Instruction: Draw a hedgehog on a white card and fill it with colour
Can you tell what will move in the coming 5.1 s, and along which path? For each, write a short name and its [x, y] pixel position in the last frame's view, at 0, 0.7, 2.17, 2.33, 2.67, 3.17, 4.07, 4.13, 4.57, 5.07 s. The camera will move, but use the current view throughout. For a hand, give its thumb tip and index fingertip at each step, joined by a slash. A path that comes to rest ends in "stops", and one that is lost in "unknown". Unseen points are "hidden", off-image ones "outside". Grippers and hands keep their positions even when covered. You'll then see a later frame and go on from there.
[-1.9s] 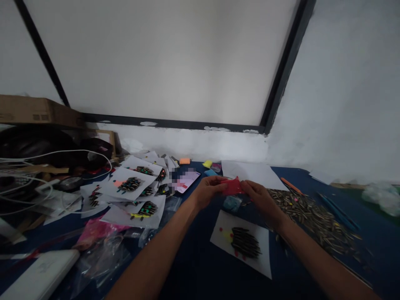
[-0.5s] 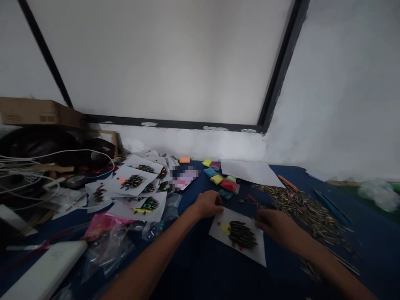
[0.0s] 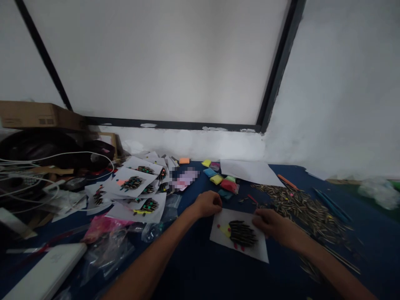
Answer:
card with seed hedgehog: [240, 234] [226, 183] [140, 169] stops
plain white card: hidden hidden hidden hidden hidden hidden [238, 166] [239, 166] [231, 167] [222, 182]
left hand: [218, 209]/[221, 207] [216, 193]/[217, 190] unknown
right hand: [251, 220]/[256, 227] [234, 180]/[232, 182] [165, 174]/[166, 168] [192, 174]/[193, 169] [233, 174]/[235, 169] unknown

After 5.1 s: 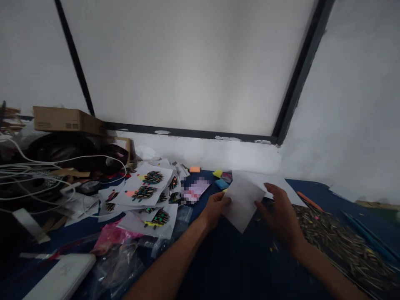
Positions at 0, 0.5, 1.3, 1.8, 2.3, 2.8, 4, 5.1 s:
plain white card: [242, 201] [243, 220] [229, 254] [235, 256] [236, 256] [240, 254] [248, 270] [248, 270]
black pen: hidden [303, 254] [298, 244] [287, 229] [275, 222] [276, 222] [266, 232] [267, 218]
left hand: [236, 199]/[235, 198] [233, 206]/[231, 202] [228, 230]/[232, 229] [238, 226]/[240, 227] [249, 240]/[251, 239] [247, 232]/[256, 234] [239, 239]/[237, 221] [229, 236]/[230, 219]
right hand: [257, 200]/[261, 186] [264, 216]/[273, 230] [299, 251]/[318, 264] [280, 227]/[287, 239] [267, 222]/[273, 235] [266, 225]/[268, 232] [259, 223]/[255, 238] [253, 215]/[252, 216]

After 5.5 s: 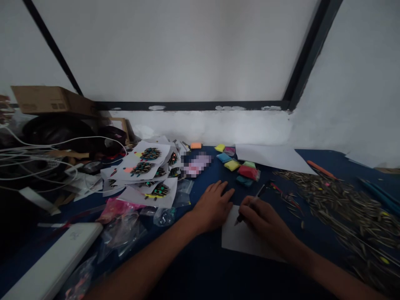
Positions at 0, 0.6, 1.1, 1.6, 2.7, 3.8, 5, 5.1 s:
black pen: [251, 203] [257, 204] [256, 205] [255, 205] [255, 208] [259, 207] [264, 205] [264, 205]
right hand: [239, 204]/[244, 217] [239, 209]/[247, 229] [238, 210]/[243, 231] [237, 212]/[241, 231] [237, 214]/[236, 217] [239, 213]/[241, 220] [245, 211]/[249, 222] [246, 211]/[252, 225]

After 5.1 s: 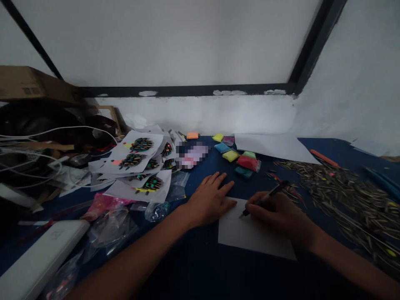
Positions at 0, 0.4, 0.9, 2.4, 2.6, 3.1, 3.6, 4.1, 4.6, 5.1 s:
black pen: [265, 198] [265, 197] [266, 196] [280, 195] [283, 196] [291, 198] [297, 202] [304, 207] [309, 214] [310, 217]
left hand: [235, 203]/[234, 183] [235, 203]/[238, 187] [235, 203]/[238, 187] [236, 202]/[241, 191] [236, 202]/[241, 190] [235, 201]/[243, 194] [237, 204]/[247, 201] stops
right hand: [245, 205]/[251, 219] [245, 203]/[259, 226] [246, 201]/[256, 222] [257, 200]/[267, 220] [260, 201]/[270, 220] [266, 202]/[282, 225] [270, 203]/[288, 230] [275, 208]/[295, 240] [279, 216]/[298, 247] [277, 219]/[299, 247]

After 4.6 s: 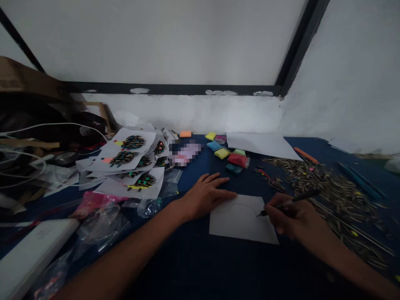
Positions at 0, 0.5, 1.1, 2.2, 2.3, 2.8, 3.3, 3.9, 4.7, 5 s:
black pen: [289, 203] [290, 205] [285, 205] [249, 207] [249, 207] [249, 208] [249, 207] [249, 207] [254, 206] [257, 205]
right hand: [264, 205]/[279, 232] [262, 208]/[280, 232] [260, 207]/[272, 235] [227, 209]/[225, 212] [228, 209]/[225, 211] [228, 210]/[225, 211] [228, 209]/[225, 213] [228, 209]/[227, 214] [232, 209]/[233, 218] [235, 209]/[237, 219]

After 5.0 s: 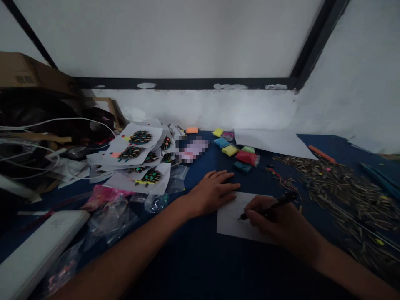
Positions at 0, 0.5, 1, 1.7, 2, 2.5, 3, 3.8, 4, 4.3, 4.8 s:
black pen: [269, 207] [273, 205] [278, 201] [284, 195] [285, 195] [283, 203] [274, 206] [275, 215] [274, 216] [284, 209] [288, 208]
right hand: [245, 209]/[247, 220] [253, 210]/[256, 221] [259, 209]/[265, 221] [267, 204]/[272, 215] [269, 203]/[275, 214] [255, 203]/[253, 207] [248, 206]/[246, 210] [250, 214]/[249, 223] [249, 214]/[247, 224] [255, 209]/[256, 220] [259, 205]/[255, 208]

